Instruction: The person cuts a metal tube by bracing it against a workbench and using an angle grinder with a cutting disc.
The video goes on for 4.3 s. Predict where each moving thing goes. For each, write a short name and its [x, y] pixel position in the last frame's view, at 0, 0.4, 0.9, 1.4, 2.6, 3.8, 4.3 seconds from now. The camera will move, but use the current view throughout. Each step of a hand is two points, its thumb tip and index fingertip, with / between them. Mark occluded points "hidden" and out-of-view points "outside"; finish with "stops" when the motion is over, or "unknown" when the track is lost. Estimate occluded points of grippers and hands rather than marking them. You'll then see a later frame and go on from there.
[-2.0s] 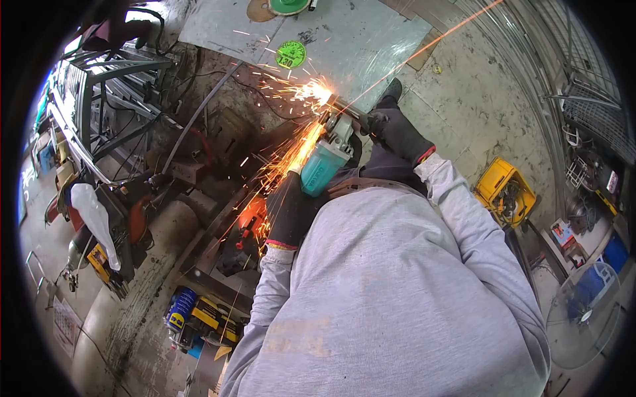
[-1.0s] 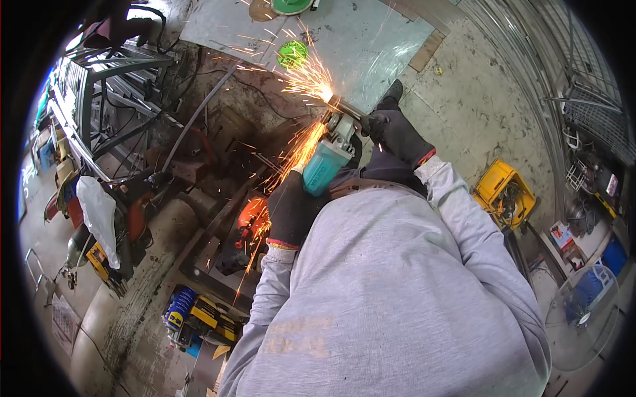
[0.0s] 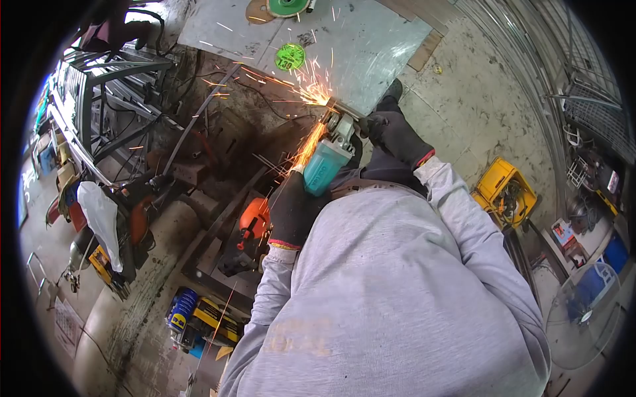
teal angle grinder: [329, 159] [329, 159] [329, 158] [329, 159] [291, 147] [320, 165] [323, 163]
short steel tube: [349, 111] [349, 111] [349, 111] [350, 112] [368, 105] [353, 109] [351, 107]
left hand: [329, 192]/[309, 175] [329, 193]/[307, 178] [330, 192]/[307, 176] [328, 191]/[309, 175] [301, 185]/[280, 166] [320, 196]/[303, 172] [326, 192]/[307, 170]
right hand: [367, 120]/[361, 127] [371, 124]/[361, 130] [369, 122]/[364, 130] [366, 120]/[363, 130] [377, 123]/[382, 117] [364, 122]/[369, 132] [368, 117]/[366, 129]

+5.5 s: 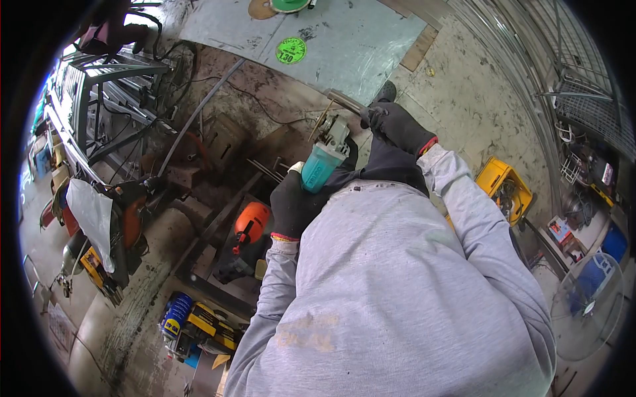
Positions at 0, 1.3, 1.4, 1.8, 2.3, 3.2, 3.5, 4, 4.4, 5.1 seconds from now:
right hand: [369, 112]/[362, 121] [367, 112]/[363, 123] [365, 113]/[365, 124] [362, 114]/[367, 125] [360, 114]/[369, 126] [359, 118]/[367, 126] [359, 118]/[365, 125] [358, 119]/[366, 123] [361, 111]/[371, 114] [356, 113]/[369, 117]

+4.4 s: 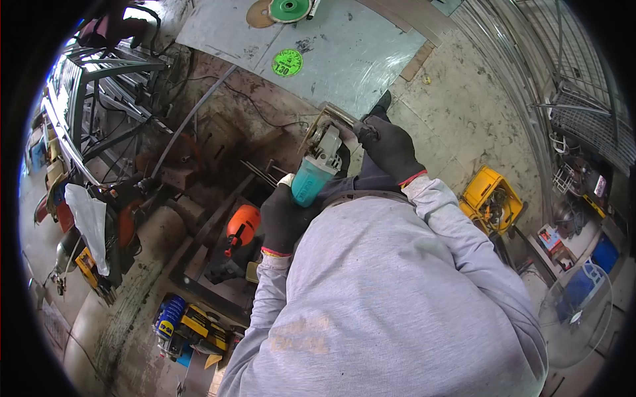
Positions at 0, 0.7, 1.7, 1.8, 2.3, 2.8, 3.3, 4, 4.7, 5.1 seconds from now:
teal angle grinder: [317, 172] [317, 169] [320, 167] [319, 168] [320, 167] [320, 166] [320, 167] [321, 165] [308, 107] [340, 53]
short steel tube: [343, 116] [345, 117] [346, 116] [345, 117] [346, 117] [347, 118] [348, 118] [347, 117] [392, 79] [409, 63]
left hand: [322, 198]/[301, 178] [319, 196]/[302, 178] [319, 194]/[304, 177] [321, 195]/[304, 177] [323, 198]/[302, 178] [320, 197]/[300, 176] [322, 195]/[301, 173] [321, 199]/[300, 177] [296, 148]/[281, 114] [307, 77]/[309, 45]
right hand: [353, 128]/[364, 130] [349, 129]/[362, 131] [351, 129]/[360, 126] [350, 129]/[360, 128] [352, 130]/[359, 130] [352, 131]/[358, 129] [352, 132]/[359, 127] [351, 135]/[357, 126] [391, 103]/[383, 106] [402, 81]/[400, 85]

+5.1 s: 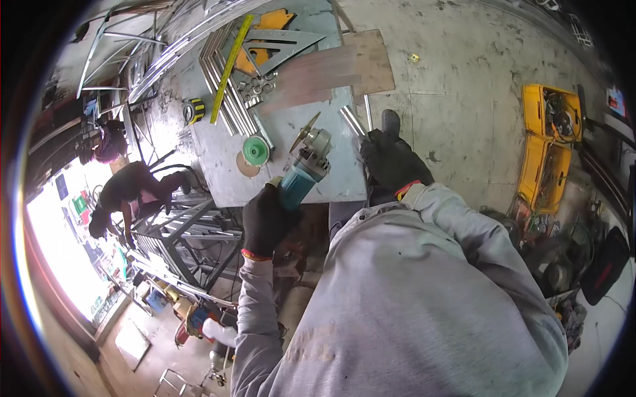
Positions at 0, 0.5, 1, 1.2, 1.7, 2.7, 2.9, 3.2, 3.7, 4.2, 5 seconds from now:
teal angle grinder: [305, 171] [309, 155] [310, 152] [311, 153] [313, 154] [313, 156] [314, 157] [262, 152] [240, 218] [260, 243] [329, 272]
short steel tube: [354, 123] [354, 122] [354, 122] [353, 122] [354, 122] [352, 122] [352, 123] [351, 100] [258, 96] [357, 166] [355, 176]
left hand: [300, 208]/[284, 185] [295, 186]/[280, 170] [293, 183]/[280, 164] [295, 183]/[285, 158] [296, 182]/[288, 158] [300, 187]/[285, 170] [301, 188]/[287, 169] [284, 187]/[264, 180] [268, 234]/[260, 231] [286, 254]/[282, 254] [361, 277]/[353, 277]
right hand: [360, 147]/[365, 145] [357, 139]/[367, 138] [358, 140]/[365, 138] [358, 140]/[365, 139] [357, 139]/[366, 136] [357, 141]/[365, 138] [358, 142]/[367, 137] [352, 118]/[362, 105] [273, 109]/[278, 93] [363, 179]/[360, 150] [367, 182]/[373, 180]

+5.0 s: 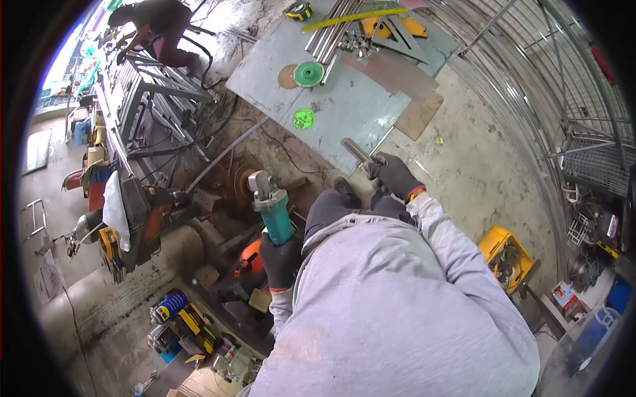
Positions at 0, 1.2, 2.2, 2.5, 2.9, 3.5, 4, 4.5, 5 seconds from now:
teal angle grinder: [271, 206] [301, 201] [308, 203] [305, 202] [306, 203] stops
short steel tube: [359, 154] [348, 161] [342, 164] stops
left hand: [295, 233]/[286, 229] [302, 226]/[290, 206] [307, 226]/[296, 208] stops
right hand: [365, 164]/[366, 169] [355, 170]/[359, 179] [351, 171]/[358, 182] [356, 174]/[358, 184] [350, 170]/[356, 184] stops

